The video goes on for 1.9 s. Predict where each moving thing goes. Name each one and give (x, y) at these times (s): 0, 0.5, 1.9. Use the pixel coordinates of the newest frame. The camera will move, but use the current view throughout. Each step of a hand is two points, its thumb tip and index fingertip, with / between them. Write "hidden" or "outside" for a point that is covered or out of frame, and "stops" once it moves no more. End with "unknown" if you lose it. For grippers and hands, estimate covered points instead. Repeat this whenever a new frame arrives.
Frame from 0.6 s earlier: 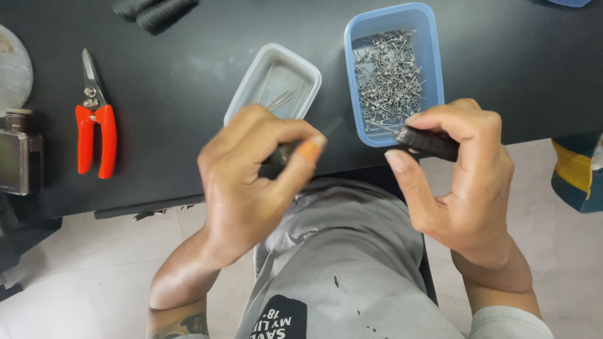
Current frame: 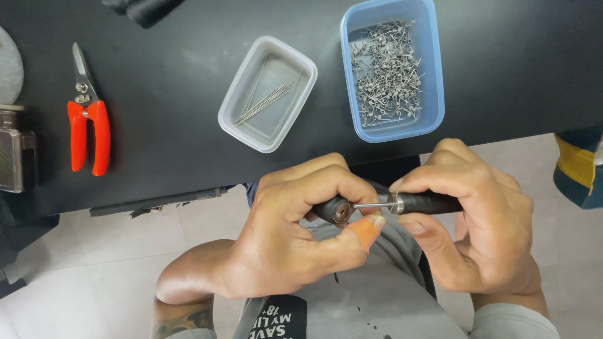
black-handled tool with round socket end: (330, 209) hidden (375, 215)
black-handled tool with metal rod tip: (424, 202) (426, 204) (435, 225)
left hand: (376, 218)/(368, 216) (358, 215)/(386, 160) (374, 226)/(366, 226)
right hand: (409, 216)/(405, 183) (384, 201)/(417, 184) (433, 227)/(407, 216)

